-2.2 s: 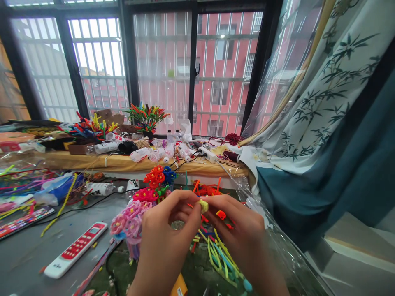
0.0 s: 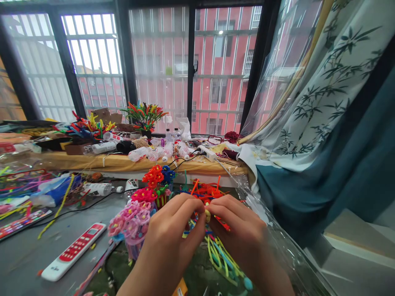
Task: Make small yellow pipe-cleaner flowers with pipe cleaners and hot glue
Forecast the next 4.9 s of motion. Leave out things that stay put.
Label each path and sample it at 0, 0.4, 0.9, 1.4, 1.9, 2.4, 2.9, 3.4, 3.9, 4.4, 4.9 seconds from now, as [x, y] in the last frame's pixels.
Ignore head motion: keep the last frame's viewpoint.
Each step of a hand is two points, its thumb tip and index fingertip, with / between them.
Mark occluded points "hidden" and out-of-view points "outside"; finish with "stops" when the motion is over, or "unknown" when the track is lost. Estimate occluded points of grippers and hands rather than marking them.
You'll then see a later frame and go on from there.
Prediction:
small yellow pipe-cleaner flower: [207, 215] [209, 215] [210, 214] [216, 215] [216, 216] [219, 216] [208, 216] [204, 206] [201, 199] [205, 194] [200, 195]
left hand: [199, 213]/[206, 219] [201, 212]/[209, 218] [210, 223]/[212, 211] [212, 221]/[215, 209] [211, 220]/[218, 213] [206, 219]/[208, 206] [209, 218]/[211, 217] [209, 213]/[206, 215] [207, 207]/[207, 213] [210, 205]/[209, 211] [207, 205]/[204, 211]
right hand: [209, 212]/[202, 215] [210, 212]/[204, 215] [211, 213]/[213, 224] [214, 212]/[219, 234] [213, 214]/[220, 237] [203, 231]/[221, 236] [197, 226]/[211, 236] [195, 225]/[202, 233] [198, 222]/[202, 231] [200, 216]/[207, 230] [194, 227]/[202, 244]

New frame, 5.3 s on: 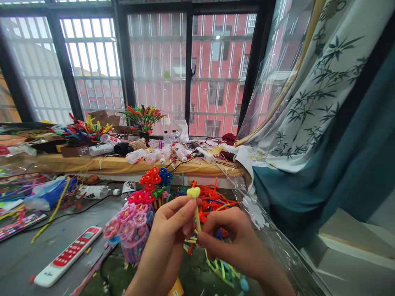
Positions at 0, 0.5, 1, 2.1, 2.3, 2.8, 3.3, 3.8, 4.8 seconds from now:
small yellow pipe-cleaner flower: [194, 194] [195, 193] [200, 196] [202, 206] [203, 204] [201, 196] [201, 197] [198, 202] [201, 206]
left hand: [198, 201]/[196, 215] [200, 203]/[197, 206] [201, 204]/[200, 207] [199, 206]/[204, 207] [202, 206]/[204, 208] [203, 201]/[204, 210] [199, 207]/[197, 215] [193, 208]/[194, 211] [193, 213]/[197, 220]
right hand: [192, 237]/[201, 253] [200, 212]/[196, 215] [197, 211]/[193, 218] [204, 208]/[200, 204] [207, 205]/[201, 202] [197, 206]/[198, 205] [199, 203]/[200, 207] [201, 210]/[197, 210] [203, 211]/[202, 221]

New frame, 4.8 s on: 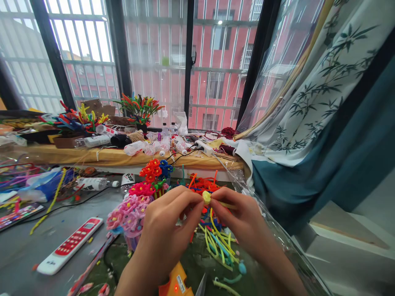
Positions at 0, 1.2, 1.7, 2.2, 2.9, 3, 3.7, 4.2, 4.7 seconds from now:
right hand: [208, 202]/[207, 211] [211, 196]/[210, 211] [212, 203]/[207, 212] [210, 203]/[206, 211] [212, 202]/[208, 210] [212, 201]/[209, 210] [213, 197]/[213, 214] [214, 205]/[214, 218] [213, 204]/[214, 217]

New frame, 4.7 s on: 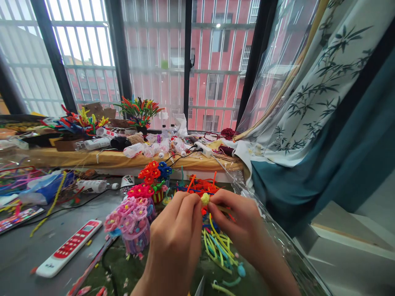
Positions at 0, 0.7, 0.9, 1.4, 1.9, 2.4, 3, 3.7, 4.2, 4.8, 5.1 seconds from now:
small yellow pipe-cleaner flower: [206, 199] [212, 196] [210, 200] [211, 205] [211, 203] [205, 198] [209, 193] [209, 203] [208, 201] [210, 204] [211, 201]
left hand: [197, 204]/[203, 208] [203, 204]/[208, 208] [204, 206]/[210, 214] [208, 210]/[213, 219] [205, 207]/[209, 219] [197, 206]/[201, 210] [198, 200]/[202, 203] [208, 209]/[207, 216] [210, 208]/[207, 213] [203, 209]/[207, 220] [206, 206]/[207, 213]
right hand: [209, 205]/[210, 219] [213, 197]/[216, 215] [211, 200]/[216, 217] [213, 204]/[218, 221] [213, 205]/[217, 220] [209, 204]/[212, 218] [211, 194]/[214, 212] [211, 206]/[216, 220] [212, 204]/[213, 215] [214, 212]/[218, 223] [213, 205]/[217, 219]

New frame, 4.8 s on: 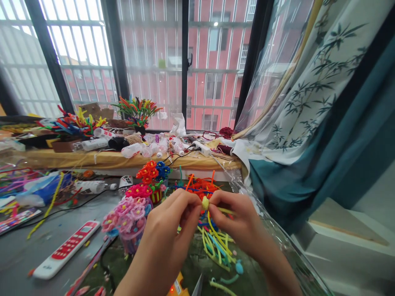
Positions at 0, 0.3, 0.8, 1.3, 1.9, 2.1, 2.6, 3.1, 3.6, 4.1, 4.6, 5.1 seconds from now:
small yellow pipe-cleaner flower: [206, 203] [206, 200] [203, 204] [204, 207] [203, 203] [203, 203] [203, 201] [198, 198] [196, 197] [206, 197] [204, 207] [202, 206]
left hand: [198, 209]/[202, 218] [201, 205]/[202, 212] [202, 210]/[203, 219] [201, 211]/[203, 223] [201, 209]/[202, 219] [201, 209]/[203, 219] [198, 208]/[202, 220] [192, 203]/[198, 210] [193, 203]/[193, 203] [195, 203]/[199, 211] [203, 210]/[204, 220] [202, 211]/[205, 221]
right hand: [209, 211]/[213, 222] [209, 204]/[212, 217] [206, 207]/[208, 219] [204, 206]/[210, 223] [205, 205]/[207, 220] [205, 205]/[207, 220] [205, 205]/[207, 220] [201, 205]/[205, 220] [198, 206]/[200, 222] [208, 195]/[211, 217] [206, 205]/[212, 226] [206, 206]/[207, 220]

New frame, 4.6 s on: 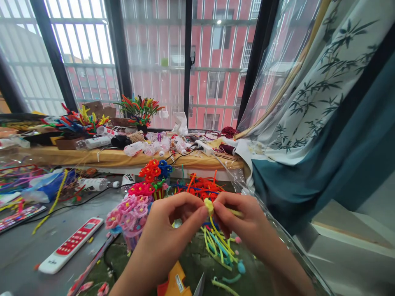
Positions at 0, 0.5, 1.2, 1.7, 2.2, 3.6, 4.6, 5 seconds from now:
small yellow pipe-cleaner flower: [209, 206] [206, 205] [205, 199] [206, 199] [211, 190] [205, 200] [211, 206] [210, 207]
left hand: [208, 209]/[209, 219] [207, 210]/[209, 220] [200, 206]/[204, 216] [203, 207]/[202, 203] [197, 201]/[200, 195] [197, 206]/[201, 211] [200, 206]/[207, 210] [200, 207]/[208, 212]
right hand: [211, 204]/[217, 225] [210, 205]/[211, 219] [209, 206]/[212, 221] [205, 207]/[215, 224] [213, 195]/[210, 214] [213, 211]/[201, 206] [202, 215]/[216, 225] [201, 212]/[214, 225]

